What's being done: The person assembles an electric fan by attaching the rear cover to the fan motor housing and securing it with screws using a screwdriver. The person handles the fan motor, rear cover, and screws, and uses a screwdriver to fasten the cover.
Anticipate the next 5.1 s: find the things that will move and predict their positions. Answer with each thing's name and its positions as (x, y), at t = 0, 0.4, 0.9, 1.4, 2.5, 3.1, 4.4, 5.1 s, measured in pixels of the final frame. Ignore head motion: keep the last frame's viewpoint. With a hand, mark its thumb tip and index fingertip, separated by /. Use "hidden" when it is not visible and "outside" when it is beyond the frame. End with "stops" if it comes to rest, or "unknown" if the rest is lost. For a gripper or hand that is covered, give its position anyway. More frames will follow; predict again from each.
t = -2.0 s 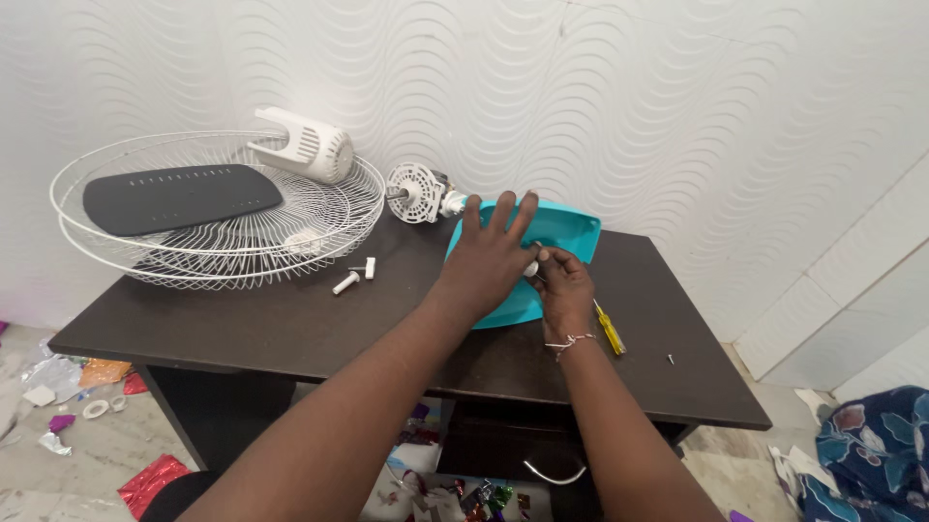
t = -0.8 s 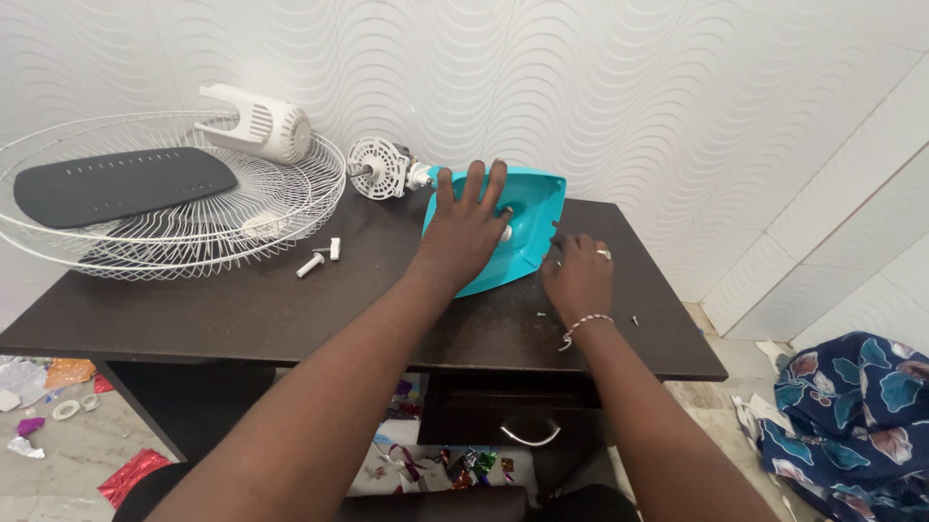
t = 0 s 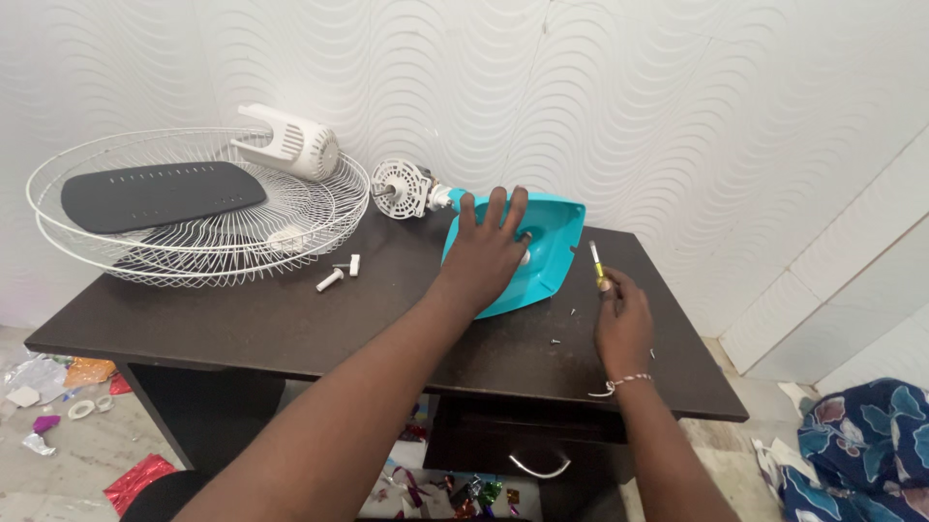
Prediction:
yellow screwdriver: (599, 273) (564, 291) (558, 287) (562, 279) (566, 270) (561, 271) stops
left hand: (513, 249)/(517, 237) (514, 248)/(516, 233) (513, 251)/(516, 234) (512, 252)/(516, 235) (508, 254)/(498, 250) stops
right hand: (604, 284)/(607, 272) (559, 290)/(570, 279) (553, 290)/(559, 280) (565, 275)/(561, 275) (566, 270)/(575, 285) (567, 264)/(563, 284) (554, 269)/(576, 265) (549, 273)/(568, 271)

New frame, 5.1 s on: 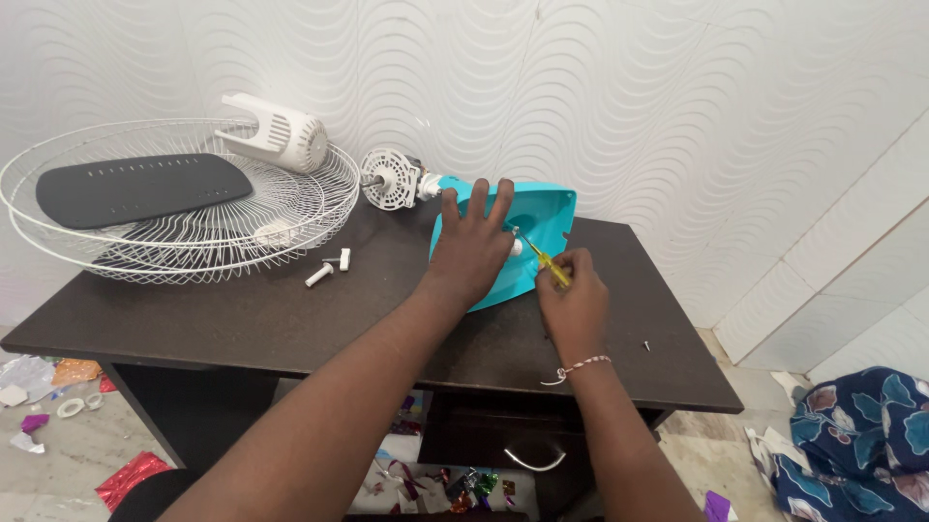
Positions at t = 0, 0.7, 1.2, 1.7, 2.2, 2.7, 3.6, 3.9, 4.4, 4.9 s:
yellow screwdriver: (549, 264) (552, 260) (549, 259) (548, 258) (551, 256) (548, 255) (547, 250) (542, 247) (568, 252) (591, 295)
left hand: (499, 247)/(490, 245) (499, 248)/(491, 245) (498, 251)/(490, 246) (500, 248)/(490, 243) (503, 265)/(493, 240) (484, 193)/(483, 195) (494, 184)/(488, 196) (491, 188)/(494, 193) (498, 195)/(500, 189) (481, 196)/(476, 172)
right hand: (541, 266)/(561, 263) (546, 260)/(557, 258) (544, 254)/(556, 258) (542, 252)/(552, 256) (543, 254)/(555, 254) (541, 253)/(551, 250) (535, 245)/(542, 242) (536, 242)/(538, 251) (573, 252)/(574, 247) (592, 298)/(601, 293)

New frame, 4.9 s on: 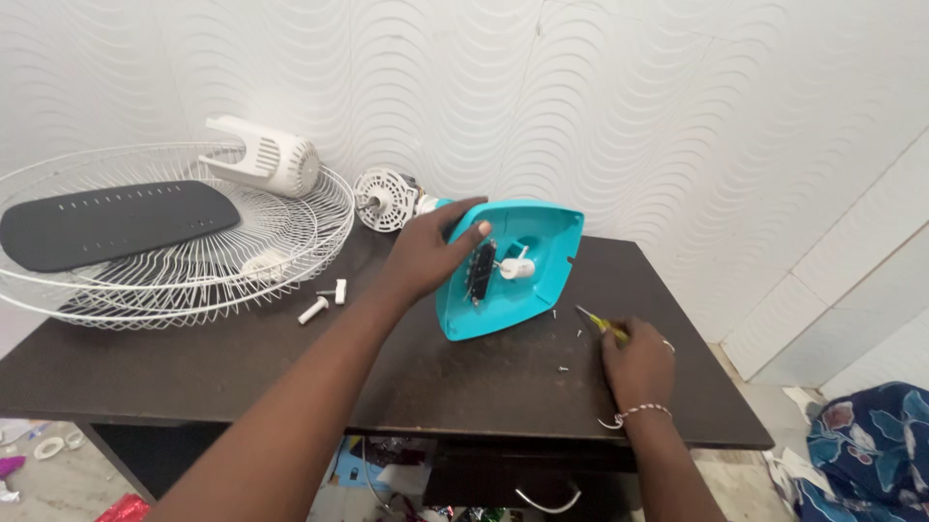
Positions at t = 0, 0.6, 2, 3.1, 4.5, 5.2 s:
left hand: (487, 230)/(480, 203) (460, 281)/(436, 233) (464, 294)/(465, 257) (476, 260)/(473, 244) (446, 287)/(438, 268) (456, 299)/(460, 273)

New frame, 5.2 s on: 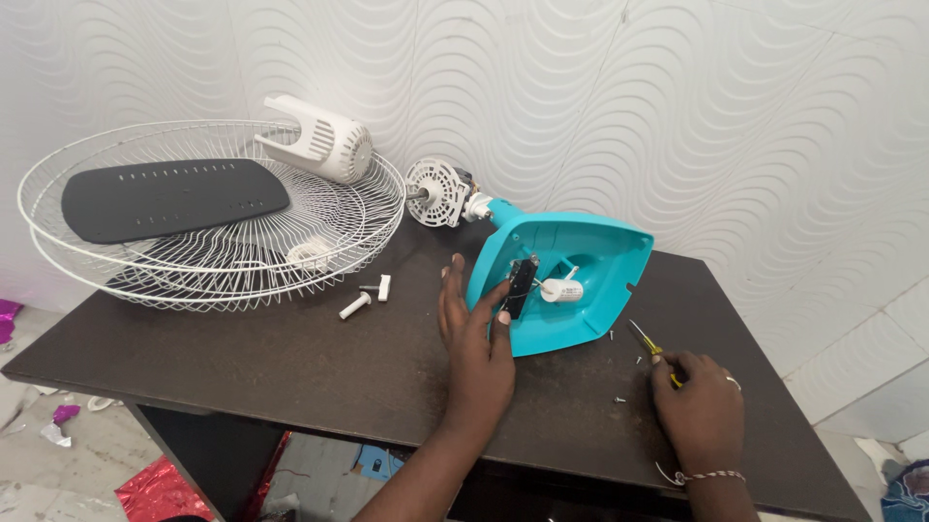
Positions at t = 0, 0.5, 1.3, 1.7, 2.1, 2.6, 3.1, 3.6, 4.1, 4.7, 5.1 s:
left hand: (506, 316)/(512, 287) (511, 314)/(510, 284) (510, 307)/(491, 284) (522, 312)/(497, 284) (529, 316)/(494, 285) (524, 319)/(484, 279) (528, 319)/(497, 278) (527, 328)/(496, 278) (522, 328)/(496, 283) (520, 309)/(516, 299) (522, 315)/(512, 311)
right hand: (657, 360)/(666, 363) (659, 360)/(667, 364) (657, 360)/(666, 364) (658, 360)/(668, 361) (658, 359)/(666, 362) (670, 350)/(672, 345) (527, 302)/(531, 283) (532, 282)/(532, 273) (543, 281)/(548, 277) (531, 305)/(539, 296) (534, 307)/(537, 298)

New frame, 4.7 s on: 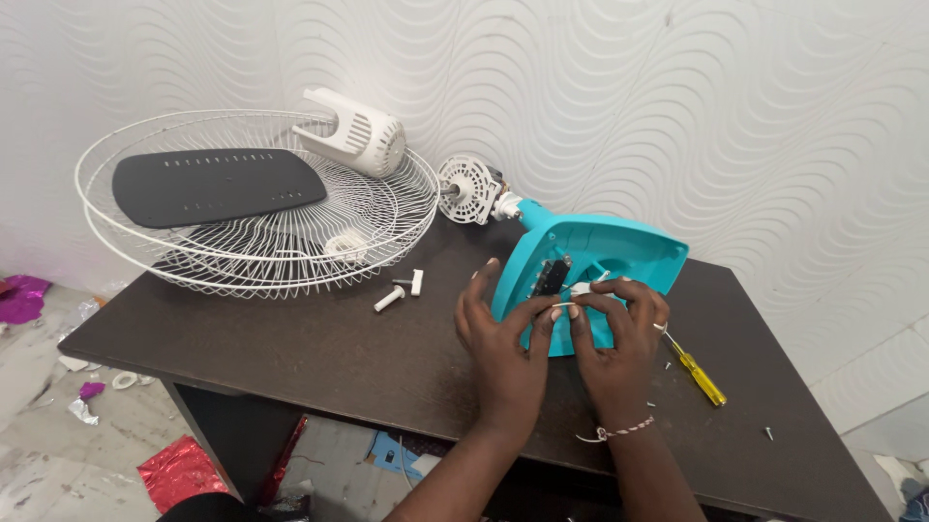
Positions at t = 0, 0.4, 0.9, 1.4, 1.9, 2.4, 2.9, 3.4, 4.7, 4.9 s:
left hand: (559, 313)/(555, 303) (561, 319)/(551, 315) (561, 318)/(552, 314) (548, 309)/(536, 317) (541, 306)/(514, 293) (533, 310)/(507, 280) (536, 311)/(508, 280) (553, 307)/(549, 293) (540, 311)/(539, 281) (540, 314)/(539, 285)
right hand: (569, 309)/(578, 301) (571, 312)/(576, 304) (571, 318)/(574, 310) (555, 323)/(568, 314) (558, 316)/(568, 309) (552, 308)/(562, 304) (551, 297)/(562, 293) (557, 301)/(565, 292) (555, 296)/(568, 291) (557, 293)/(570, 291)

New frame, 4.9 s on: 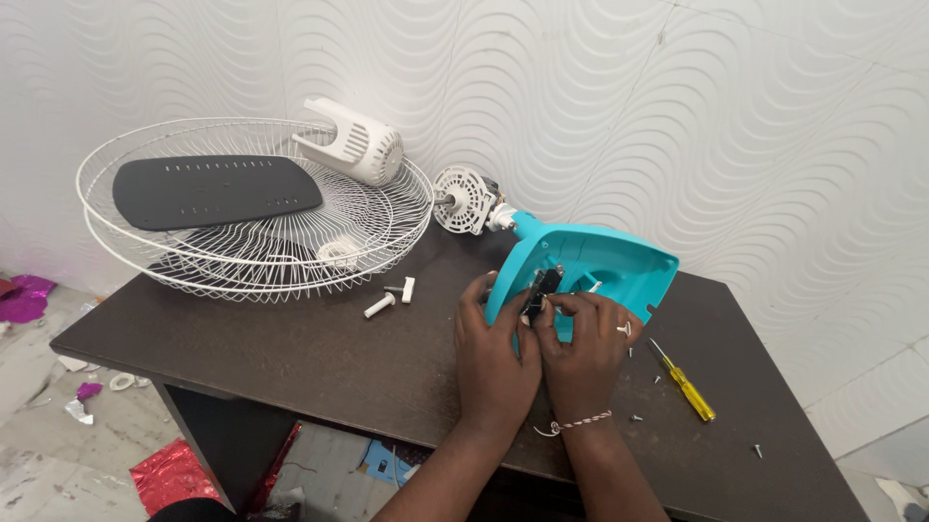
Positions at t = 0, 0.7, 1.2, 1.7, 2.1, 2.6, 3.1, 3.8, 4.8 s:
left hand: (524, 323)/(524, 294) (530, 330)/(534, 299) (531, 330)/(533, 295) (534, 332)/(535, 291) (535, 336)/(536, 289) (537, 335)/(535, 291) (539, 339)/(538, 296) (542, 318)/(543, 301) (547, 303)/(538, 290)
right hand: (542, 303)/(555, 301) (547, 304)/(559, 307) (545, 307)/(557, 306) (549, 298)/(561, 299) (547, 302)/(559, 299) (546, 302)/(558, 301) (549, 299)/(562, 295) (562, 311)/(563, 303) (556, 315)/(565, 312)

